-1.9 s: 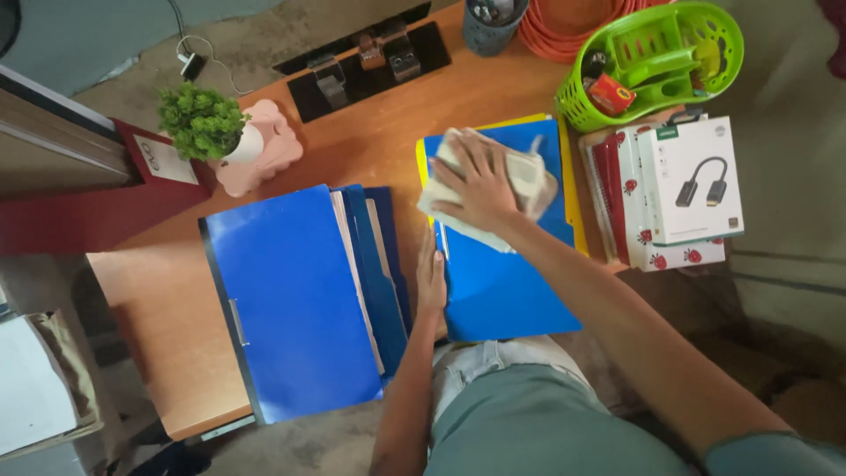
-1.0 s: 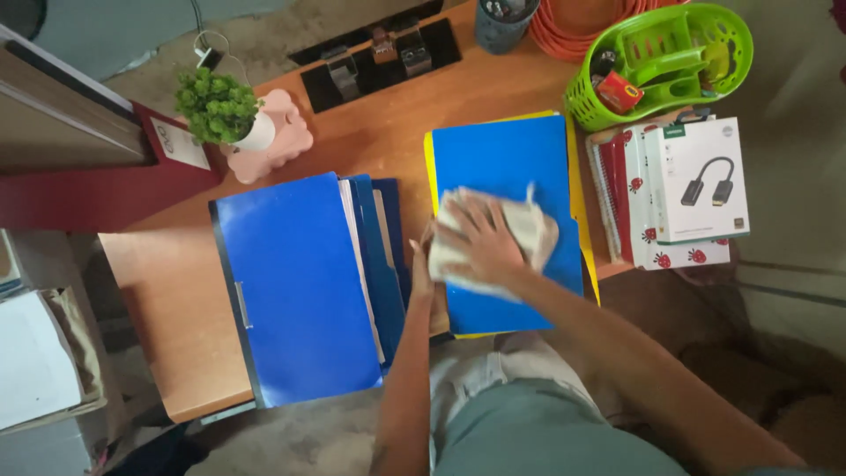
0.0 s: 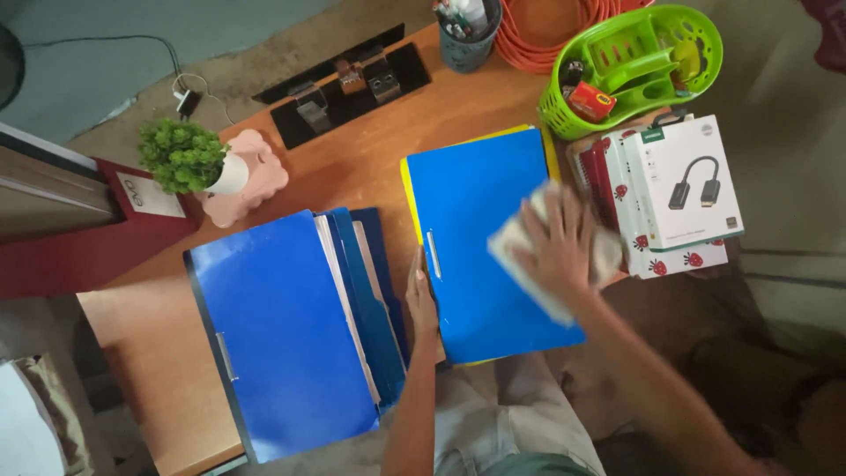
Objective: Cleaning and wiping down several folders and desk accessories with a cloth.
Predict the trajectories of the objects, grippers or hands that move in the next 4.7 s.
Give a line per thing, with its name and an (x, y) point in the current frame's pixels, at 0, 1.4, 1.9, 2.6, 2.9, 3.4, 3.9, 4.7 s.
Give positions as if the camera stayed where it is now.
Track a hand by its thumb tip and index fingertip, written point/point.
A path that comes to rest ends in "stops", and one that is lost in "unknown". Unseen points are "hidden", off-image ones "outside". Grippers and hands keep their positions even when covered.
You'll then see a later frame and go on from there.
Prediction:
grey and cream striped cloth: (555, 250) (463, 193) (541, 234) (510, 310) (608, 339) (716, 229) (702, 230) (702, 230)
bright blue folder: (494, 246) (494, 246) (494, 246) (494, 246) (494, 246) (498, 263) (500, 264) (584, 272)
left hand: (421, 271)/(424, 249) (403, 248)/(410, 244) (419, 268)/(421, 242) (415, 264)/(418, 241) (427, 264)/(419, 247) (441, 274)/(419, 248) (475, 283)/(432, 249) (482, 329)/(474, 311)
right hand: (507, 247)/(518, 204) (415, 216)/(412, 170) (498, 235)/(504, 191) (458, 347)/(449, 299) (576, 352)/(550, 336) (643, 237)/(687, 184) (538, 301)/(571, 263) (578, 298)/(596, 256)

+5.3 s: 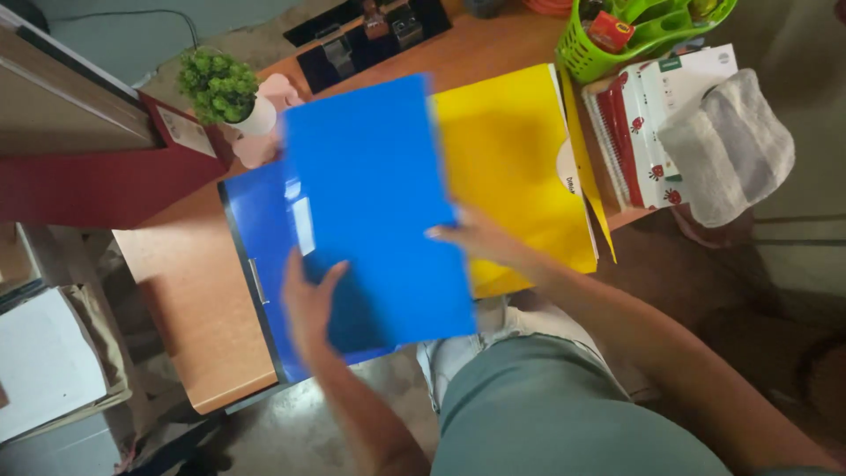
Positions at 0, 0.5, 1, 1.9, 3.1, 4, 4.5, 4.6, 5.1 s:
grey and cream striped cloth: (727, 147) (727, 147) (727, 147) (560, 208) (516, 180) (515, 208) (516, 196) (506, 171) (497, 172)
bright blue folder: (377, 216) (306, 260) (311, 252) (313, 262) stops
white adapter box: (698, 99) (698, 99) (698, 99) (698, 99) (698, 99) (714, 116) (714, 102) stops
left hand: (353, 267)/(307, 252) (291, 309)/(246, 300) (297, 296)/(241, 289) (472, 209)/(451, 193) (458, 217)/(457, 189) (456, 217)/(452, 193) (455, 223)/(455, 195) (457, 226)/(454, 194) (458, 224)/(454, 204)
right hand: (411, 233)/(438, 197) (363, 266)/(369, 257) (397, 238)/(407, 228) (576, 241)/(580, 237) (478, 222)/(467, 186) (673, 186)/(712, 114) (486, 238)/(476, 190) (477, 208)/(466, 163) (465, 209)/(455, 161)

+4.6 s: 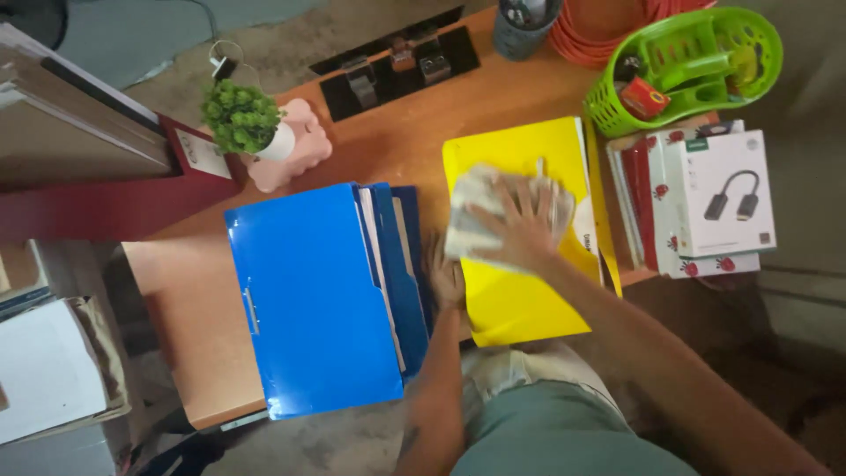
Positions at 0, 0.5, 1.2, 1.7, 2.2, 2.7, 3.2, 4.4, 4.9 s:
grey and cream striped cloth: (509, 216) (500, 217) (523, 139) (541, 296) (473, 162) (535, 231) (544, 298) (727, 216) (734, 222)
right hand: (478, 252)/(470, 208) (466, 254)/(460, 208) (483, 158)/(496, 116) (502, 326)/(499, 281) (439, 199)/(438, 150) (499, 262)/(501, 218) (504, 329)/(501, 287) (679, 223)/(715, 191) (610, 267)/(615, 247)

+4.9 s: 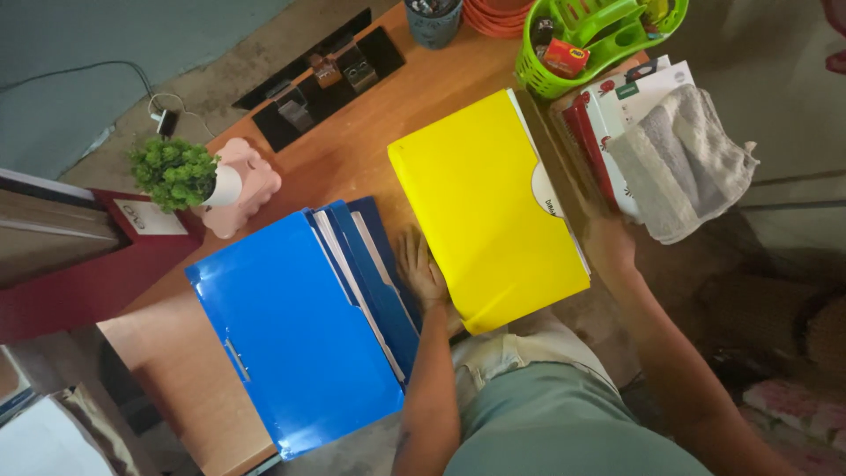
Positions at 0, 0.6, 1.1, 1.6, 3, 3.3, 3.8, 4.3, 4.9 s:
yellow envelope folder: (490, 210) (494, 211) (494, 209) (501, 204) (546, 211) (568, 224) (586, 258) (594, 254) (410, 274)
left hand: (428, 261)/(428, 234) (429, 259)/(430, 233) (430, 259)/(430, 232) (430, 258)/(429, 229) (445, 256)/(427, 228) (440, 254)/(425, 229) (515, 278)/(514, 279) (493, 256)/(523, 256) (359, 326)/(326, 306)
right hand: (589, 229)/(590, 209) (556, 212)/(565, 213) (549, 203)/(572, 192) (556, 211)/(586, 194) (559, 246)/(593, 187) (585, 260)/(621, 192) (611, 294)/(627, 252) (635, 302)/(650, 249) (463, 315)/(475, 285)

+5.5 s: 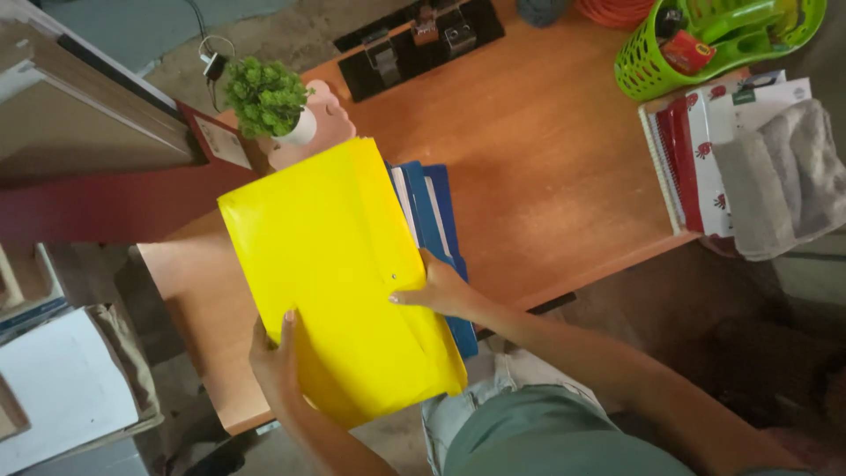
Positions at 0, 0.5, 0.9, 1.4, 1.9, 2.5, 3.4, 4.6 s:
yellow envelope folder: (341, 280) (348, 286) (342, 279) (342, 272) (351, 264) (316, 261) stops
small brown desk accessory: (424, 26) (424, 26) (424, 26) (424, 26) (424, 26) (424, 26) (407, 36) (514, 67)
left hand: (289, 316)/(271, 313) (294, 315)/(264, 299) (298, 305)/(260, 296) (295, 300)/(261, 293) (320, 221)/(245, 201) (396, 31)/outside (421, 48)/(389, 49) (522, 62)/(520, 61)
right hand: (391, 295)/(402, 252) (411, 310)/(433, 263) (383, 355)/(383, 286) (410, 324)/(399, 269) (650, 223)/(650, 202) (805, 184)/(827, 155) (769, 141)/(785, 120) (755, 131)/(767, 109)

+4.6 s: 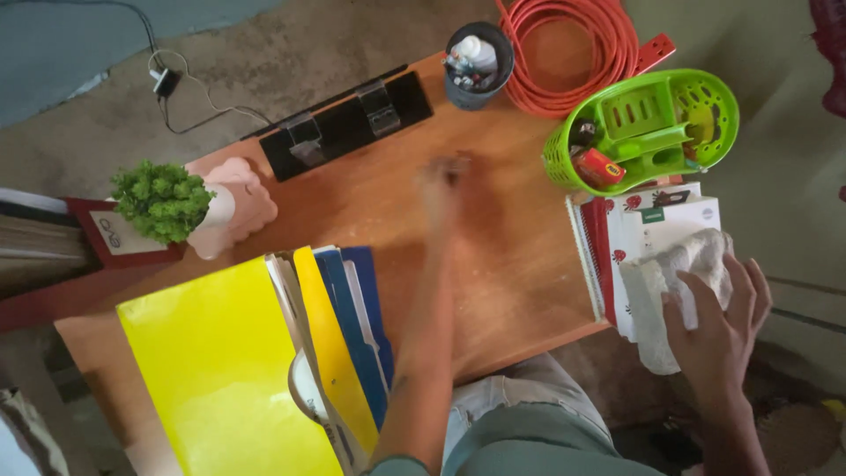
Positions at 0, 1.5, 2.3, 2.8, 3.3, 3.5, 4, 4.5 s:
grey and cream striped cloth: (677, 296) (677, 296) (681, 308) (634, 315) (493, 300) (530, 274) (475, 343) (495, 298)
small brown desk accessory: (452, 173) (522, 181) stops
black hinged shelf stand: (344, 123) (425, 277) (477, 294) (464, 295) (472, 276) stops
left hand: (462, 165)/(462, 161) (401, 286)/(402, 287) (444, 290)/(444, 268) (471, 354)/(459, 328) (462, 330)/(464, 319) (469, 333)/(470, 320) (470, 327)/(470, 318) (469, 323)/(468, 313)
right hand: (673, 294)/(686, 275) (652, 332)/(703, 296) (630, 321)/(685, 282) (635, 321)/(664, 311) (487, 344)/(501, 321) (527, 296)/(556, 266) (480, 355)/(495, 313) (497, 305)/(525, 279)

